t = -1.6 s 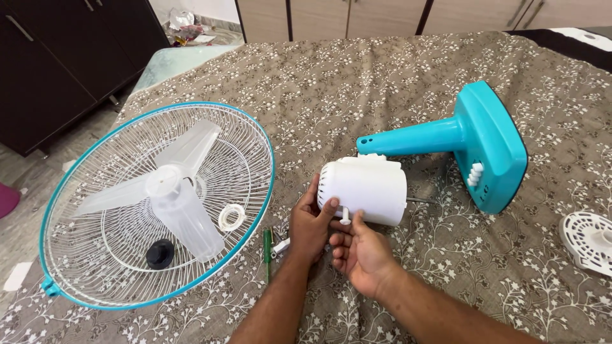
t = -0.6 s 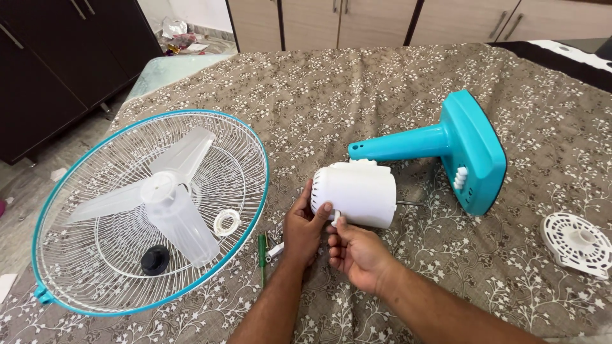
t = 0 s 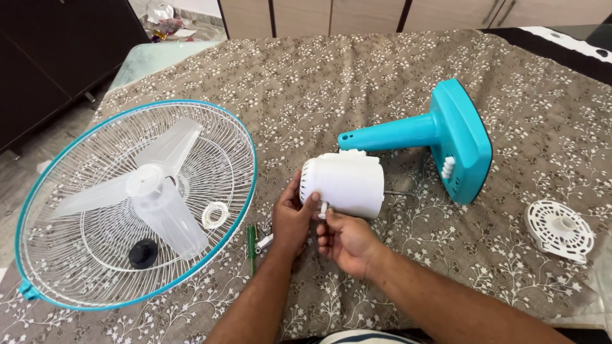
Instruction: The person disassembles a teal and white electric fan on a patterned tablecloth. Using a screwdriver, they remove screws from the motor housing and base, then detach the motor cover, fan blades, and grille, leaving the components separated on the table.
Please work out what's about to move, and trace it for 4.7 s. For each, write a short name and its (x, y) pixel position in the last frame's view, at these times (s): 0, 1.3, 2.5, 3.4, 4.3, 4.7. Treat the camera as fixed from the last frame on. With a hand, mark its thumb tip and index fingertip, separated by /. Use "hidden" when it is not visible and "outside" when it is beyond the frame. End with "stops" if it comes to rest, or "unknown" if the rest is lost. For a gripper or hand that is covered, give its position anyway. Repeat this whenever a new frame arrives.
white oscillation knob pin: (323, 210) (325, 210) (329, 207) (328, 211) (294, 227) (289, 224)
left hand: (318, 194)/(301, 173) (329, 180)/(307, 159) (333, 209)/(338, 218) (326, 206)/(335, 219) (296, 233)/(287, 226) (308, 219)/(286, 200)
right hand: (329, 209)/(318, 218) (330, 212)/(320, 220) (341, 215)/(315, 163) (342, 216)/(316, 164) (342, 219)/(317, 166) (359, 172)/(364, 154)

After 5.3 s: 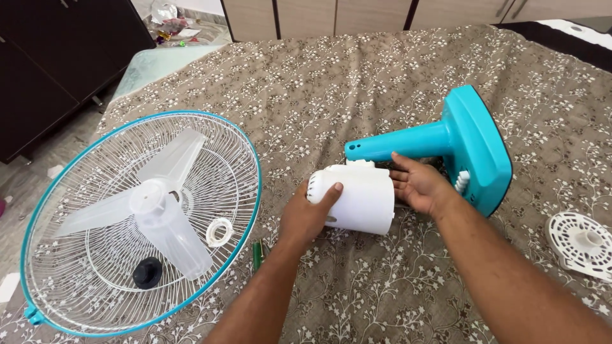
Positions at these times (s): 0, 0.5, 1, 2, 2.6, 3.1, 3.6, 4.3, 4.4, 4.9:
white plastic motor cover: (352, 198) (352, 203) (348, 198) (345, 196) (310, 169) (312, 140) (315, 134) stops
teal fan base with neck: (457, 142) (488, 144) (515, 147) (528, 140) stops
metal fan motor with shaft: hidden hidden hidden (391, 207) (386, 194) (386, 193) (382, 193) (373, 199) (374, 199) (375, 194)
left hand: (340, 188)/(313, 183) (342, 199)/(309, 177) (331, 191)/(309, 175) (322, 186)/(306, 179) (280, 174)/(273, 182) (298, 161)/(271, 166) (330, 179)/(303, 177) (392, 229)/(337, 186) (389, 230)/(337, 185) (403, 225)/(335, 185)
right hand: (395, 155)/(387, 164) (443, 130)/(430, 136) (466, 136)/(450, 143) (410, 203)/(413, 231) (417, 198)/(413, 224) (413, 197)/(412, 221) (408, 197)/(406, 222) (383, 245)/(382, 243) (390, 242)/(396, 246) (459, 161)/(437, 168)

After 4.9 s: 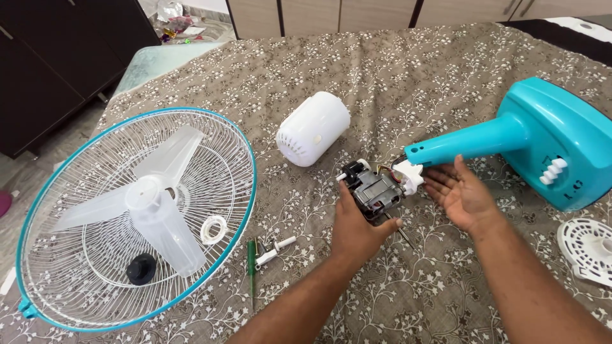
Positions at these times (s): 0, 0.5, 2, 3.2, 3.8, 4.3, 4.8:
teal fan base with neck: (530, 138) (528, 133) (521, 149) stops
metal fan motor with shaft: (374, 191) (374, 187) (333, 196) stops
green-handled screwdriver: (252, 266) (252, 266) (252, 266) (246, 262) (283, 254) (371, 232) (416, 205)
left hand: (402, 222)/(333, 182) (396, 211)/(345, 182) (346, 222)/(311, 172) (252, 278)/(244, 257) (284, 278)/(282, 260) (348, 245)/(344, 227) (325, 225)/(309, 193)
right hand: (460, 159)/(438, 166) (442, 171)/(441, 162) (445, 173)/(442, 166) (333, 255)/(337, 249) (344, 250)/(346, 245) (374, 223)/(370, 226) (426, 194)/(418, 199)

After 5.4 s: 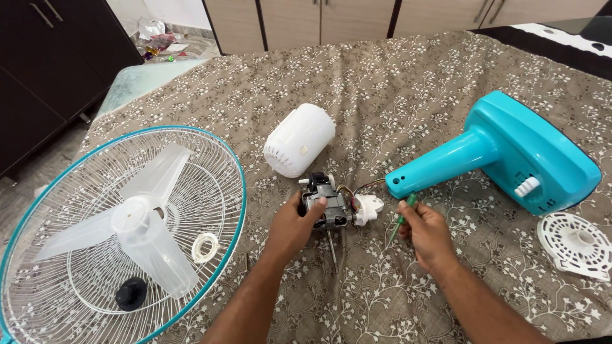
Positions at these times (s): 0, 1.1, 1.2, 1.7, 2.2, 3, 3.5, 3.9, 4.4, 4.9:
metal fan motor with shaft: (326, 205) (326, 207) (325, 208) (323, 208) (327, 204) (322, 206) (322, 203) (292, 182) (277, 158) (276, 161)
green-handled screwdriver: (402, 218) (401, 219) (401, 219) (423, 223) (464, 221) (439, 215) stops
left hand: (322, 204)/(311, 200) (336, 217)/(305, 200) (333, 215)/(304, 202) (352, 235)/(287, 204) (314, 236)/(300, 184) (311, 229)/(304, 239) (298, 211)/(306, 242) (277, 193)/(279, 224) (263, 166)/(279, 188) (285, 193)/(262, 192)
right hand: (402, 206)/(399, 213) (403, 205)/(401, 214) (401, 205)/(402, 215) (422, 205)/(418, 213) (448, 205)/(453, 211) (416, 207)/(421, 216) (417, 205)/(423, 217) stops

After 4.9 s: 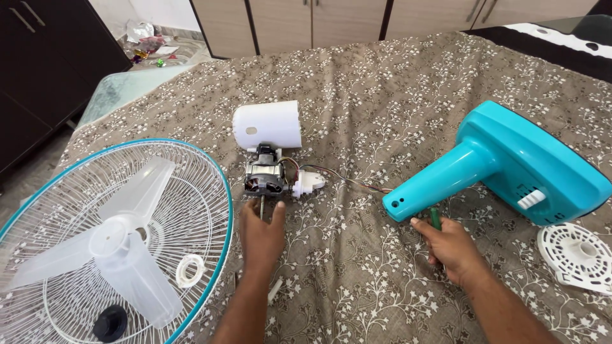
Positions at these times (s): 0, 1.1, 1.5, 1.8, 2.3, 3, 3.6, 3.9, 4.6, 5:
teal fan base with neck: (501, 162) (501, 162) (491, 152) (457, 166) (422, 164) (434, 168) (426, 167) (415, 167) (392, 175) (393, 177)
green-handled screwdriver: (437, 226) (600, 218) (561, 218) (469, 218) (422, 231) (438, 233) (438, 232) (438, 231) (435, 236) (376, 257)
left hand: (278, 208)/(255, 207) (321, 278)/(300, 249) (351, 287)/(340, 244) (355, 289)/(343, 249) (355, 289)/(342, 249) (376, 256)/(359, 225) (407, 227)/(391, 201) (380, 204)/(371, 190) (345, 234)/(333, 203) (344, 234)/(334, 201)
right hand: (413, 221)/(425, 232) (553, 213)/(579, 216) (512, 211)/(550, 224) (429, 206)/(469, 209) (397, 232)/(420, 220) (432, 231)/(424, 235) (435, 230)/(421, 234) (433, 230)/(419, 233) (442, 221)/(421, 228) (382, 254)/(368, 251)

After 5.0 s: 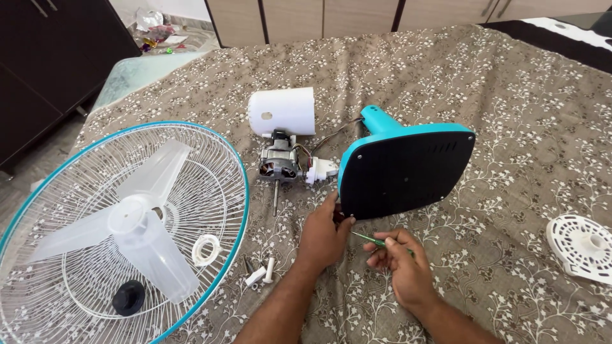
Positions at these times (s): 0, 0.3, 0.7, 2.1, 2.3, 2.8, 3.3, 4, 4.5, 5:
green-handled screwdriver: (382, 245) (384, 244) (376, 246) (366, 253) (366, 253) (364, 249) (366, 236) (362, 257) (361, 259) (377, 250)
right hand: (389, 241)/(375, 238) (385, 252)/(377, 238) (374, 255)/(365, 240) (371, 249)/(354, 251) (367, 243)/(360, 254) (371, 239)/(360, 253) (367, 236)/(365, 247) (368, 248)/(356, 247) (357, 251)/(348, 249) (375, 236)/(358, 243)

